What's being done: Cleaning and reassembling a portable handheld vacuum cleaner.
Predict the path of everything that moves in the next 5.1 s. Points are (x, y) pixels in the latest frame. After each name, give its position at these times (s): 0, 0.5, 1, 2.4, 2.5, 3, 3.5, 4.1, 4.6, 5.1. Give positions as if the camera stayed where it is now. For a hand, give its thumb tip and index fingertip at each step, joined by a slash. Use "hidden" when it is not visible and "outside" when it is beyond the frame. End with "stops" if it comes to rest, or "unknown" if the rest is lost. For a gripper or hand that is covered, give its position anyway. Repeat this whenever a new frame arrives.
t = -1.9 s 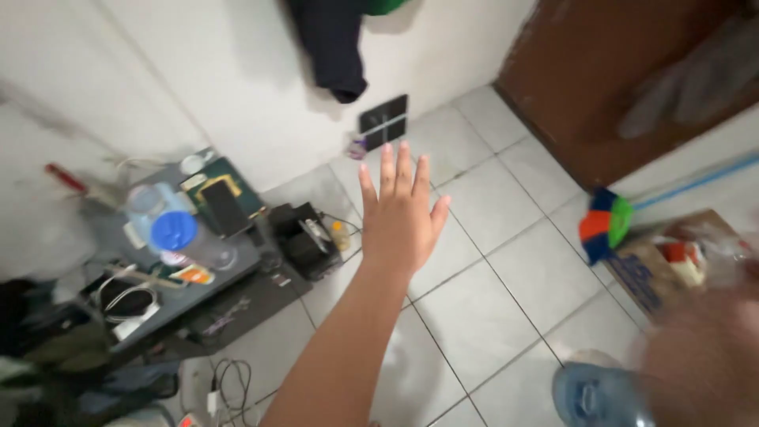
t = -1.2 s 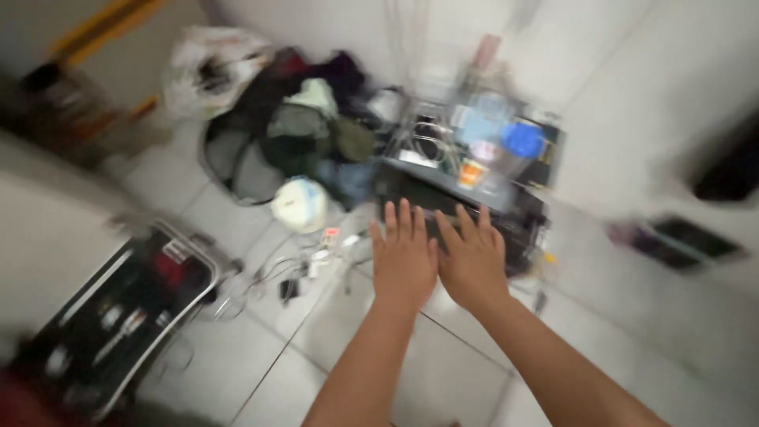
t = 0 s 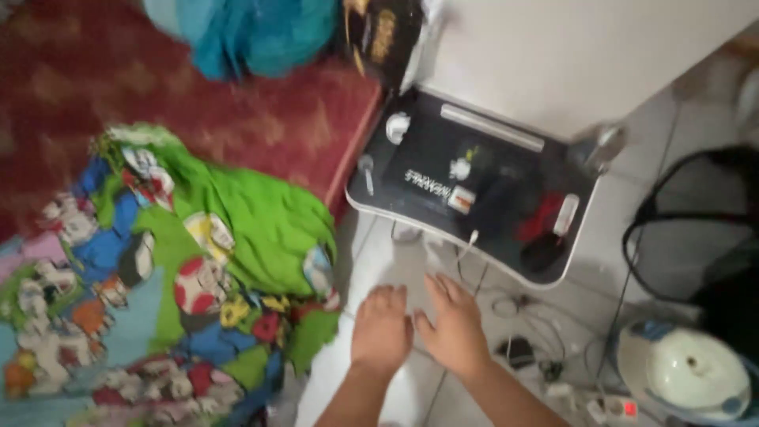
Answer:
mint green vacuum motor body with loop handle: hidden hidden hidden hidden hidden (341, 334) hidden hidden hidden outside
translucent vacuum dust cup with black brush nozzle: hidden hidden hidden hidden hidden (380, 335) (426, 274) (635, 344) outside outside
green Mario cartoon blanket: (172, 291) (172, 291) (209, 322) (231, 345) (228, 341) (217, 344) (248, 288) (248, 288) hidden hidden
left hand: (406, 322)/(400, 288) (353, 278)/(341, 253) (314, 350)/(308, 325) (328, 368)/(322, 351) (327, 366)/(321, 350) (318, 352)/(309, 334) (425, 296)/(414, 256) (612, 371)/(616, 305) outside outside
right hand: (419, 316)/(428, 277) (363, 288)/(365, 261) (332, 340)/(332, 313) (329, 346)/(322, 320) (337, 348)/(336, 324) (385, 352)/(382, 328) (442, 284)/(431, 262) (672, 364)/(669, 307) outside outside

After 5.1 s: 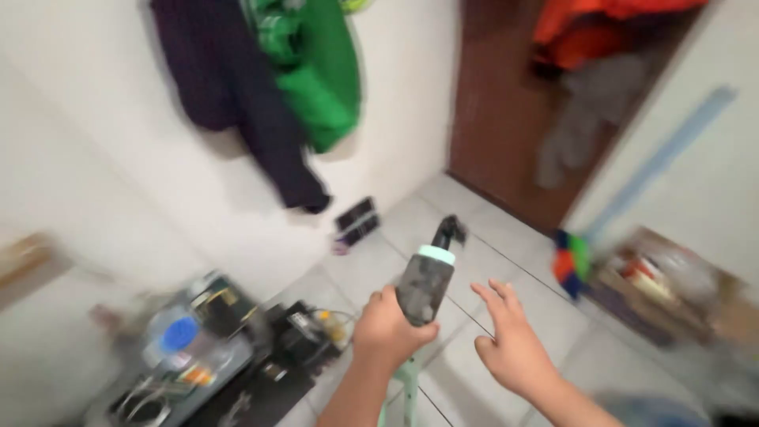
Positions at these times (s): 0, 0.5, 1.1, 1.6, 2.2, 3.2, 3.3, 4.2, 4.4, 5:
mint green vacuum motor body with loop handle: (403, 389) (631, 366) (694, 305) (716, 260) (727, 262) (698, 270) (693, 268) (684, 272) stops
translucent vacuum dust cup with black brush nozzle: (425, 285) (621, 264) (680, 227) (709, 210) (722, 222) (683, 232) (680, 231) (676, 234) stops
left hand: (435, 330)/(394, 295) (646, 296)/(609, 286) (698, 247)/(666, 254) (716, 193)/(716, 212) (726, 213)/(716, 224) (684, 226)/(698, 233) (682, 225)/(695, 232) (678, 226)/(690, 237) (674, 227)/(687, 236) (667, 225)/(683, 235)
right hand: (483, 342)/(470, 283) (642, 365)/(643, 354) (694, 302)/(680, 307) (730, 267)/(721, 278) (714, 258)/(753, 267) (707, 275)/(688, 294) (704, 274)/(686, 293) (701, 276)/(676, 289) (700, 275)/(678, 292) (702, 283)/(677, 296)

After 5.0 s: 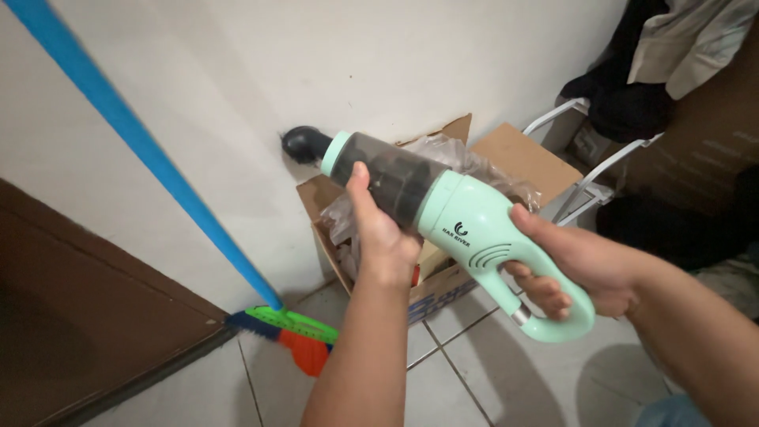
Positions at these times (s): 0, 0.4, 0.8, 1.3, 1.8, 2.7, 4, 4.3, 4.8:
mint green vacuum motor body with loop handle: (500, 249) (550, 251) (530, 243) (520, 289) (464, 325) (457, 365) stops
translucent vacuum dust cup with black brush nozzle: (377, 177) (386, 179) (393, 177) (419, 199) (422, 209) (391, 183) (368, 177) (372, 187) (374, 185)
small dark round vacuum filter: hidden hidden hidden hidden hidden hidden (412, 194) (422, 199) (427, 199)
left hand: (355, 168)/(391, 155) (357, 165)/(383, 154) (368, 167)/(397, 157) (394, 192)/(435, 181) (394, 198)/(440, 190) (362, 174)/(389, 155) (350, 162)/(372, 153) (365, 173)/(353, 165) (371, 170)/(347, 162)
right hand: (514, 204)/(527, 273) (565, 234)/(576, 286) (544, 233)/(548, 282) (518, 286)/(536, 316) (465, 355)/(484, 337) (475, 394)/(473, 365) (419, 202)/(398, 200) (430, 196)/(424, 203) (432, 199)/(427, 207)

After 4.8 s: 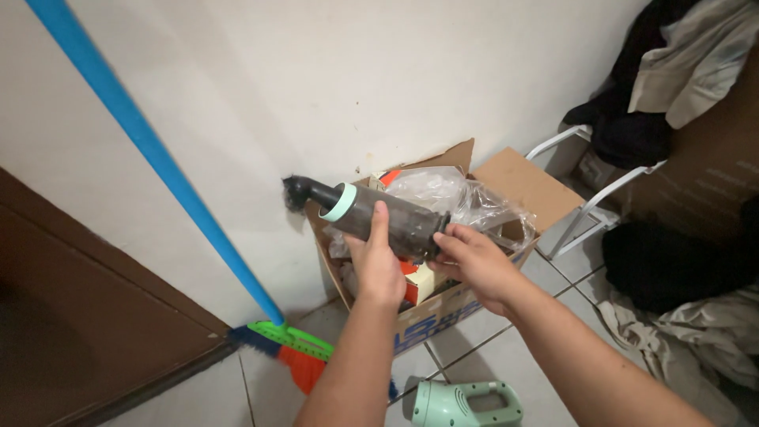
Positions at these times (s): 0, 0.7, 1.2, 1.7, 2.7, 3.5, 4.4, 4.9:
translucent vacuum dust cup with black brush nozzle: (382, 221) (416, 193) (424, 188) (424, 189) (414, 188) (444, 230) (438, 230) (436, 229)
small dark round vacuum filter: (433, 235) (470, 218) (488, 217) (476, 216) (488, 198) (502, 247) (502, 240) (496, 250)
left hand: (379, 207)/(355, 198) (448, 194)/(400, 169) (449, 183)/(395, 163) (437, 180)/(393, 166) (451, 203)/(402, 176) (484, 247)/(441, 212) (478, 248)/(429, 214) (475, 247)/(440, 220)
right hand: (438, 235)/(433, 242) (464, 236)/(474, 225) (486, 227)/(490, 230) (488, 214)/(484, 222) (480, 223)/(489, 203) (505, 278)/(501, 254) (504, 267)/(500, 247) (500, 280)/(494, 260)

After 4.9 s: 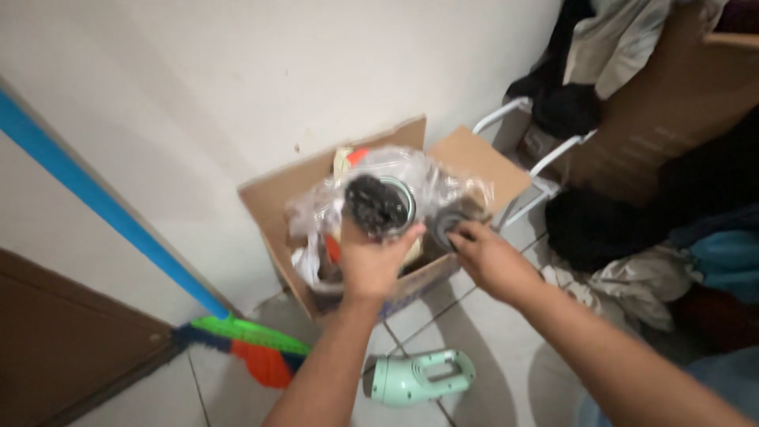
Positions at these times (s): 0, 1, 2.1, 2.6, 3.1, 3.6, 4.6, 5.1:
translucent vacuum dust cup with black brush nozzle: (383, 209) (373, 212) (333, 218) (330, 219) (331, 221) (332, 222) (325, 228) (322, 227)
small dark round vacuum filter: (449, 228) (454, 188) (422, 209) (422, 210) (427, 207) (433, 218) (424, 212) (415, 216)
left hand: (423, 226)/(388, 199) (408, 230)/(343, 190) (347, 239)/(320, 193) (341, 243)/(322, 195) (327, 235)/(330, 196) (327, 235)/(336, 198) (321, 244)/(329, 202) (322, 242)/(325, 202)
right hand: (454, 258)/(448, 237) (454, 190)/(454, 193) (407, 220)/(402, 169) (406, 221)/(406, 182) (414, 208)/(412, 188) (427, 227)/(421, 207) (417, 219)/(419, 203) (392, 230)/(403, 200)

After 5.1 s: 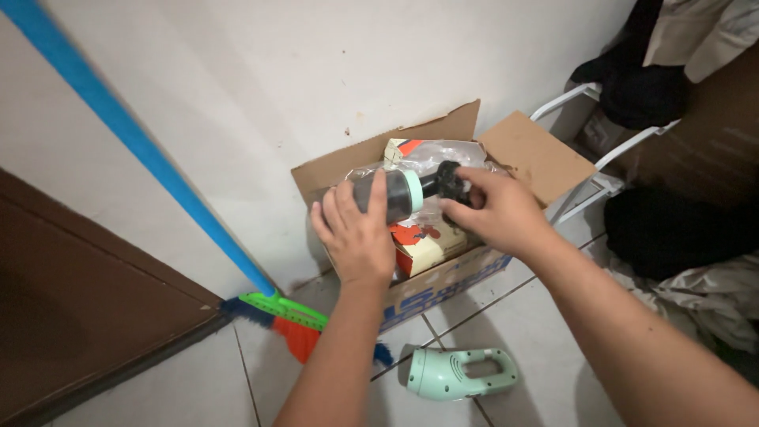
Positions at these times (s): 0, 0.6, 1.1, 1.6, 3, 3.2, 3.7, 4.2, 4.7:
translucent vacuum dust cup with black brush nozzle: (374, 199) (357, 195) (369, 195) (361, 197) (357, 196) (357, 197) (324, 190) (335, 180) (363, 187)
small dark round vacuum filter: (470, 196) (491, 193) (482, 195) (491, 194) hidden hidden (491, 198) (493, 180) (492, 197)
left hand: (371, 214)/(379, 173) (356, 212)/(364, 169) (369, 215)/(373, 173) (366, 220)/(368, 173) (357, 215)/(365, 171) (357, 217)/(367, 173) (335, 214)/(332, 163) (353, 211)/(340, 152) (373, 215)/(367, 160)
right hand: (445, 208)/(458, 179) (488, 195)/(487, 187) (477, 189)/(474, 178) (485, 185)/(486, 179) (459, 212)/(453, 201) (457, 206)/(449, 183) (488, 198)/(491, 198) (474, 175)/(487, 171) (482, 194)/(495, 182)

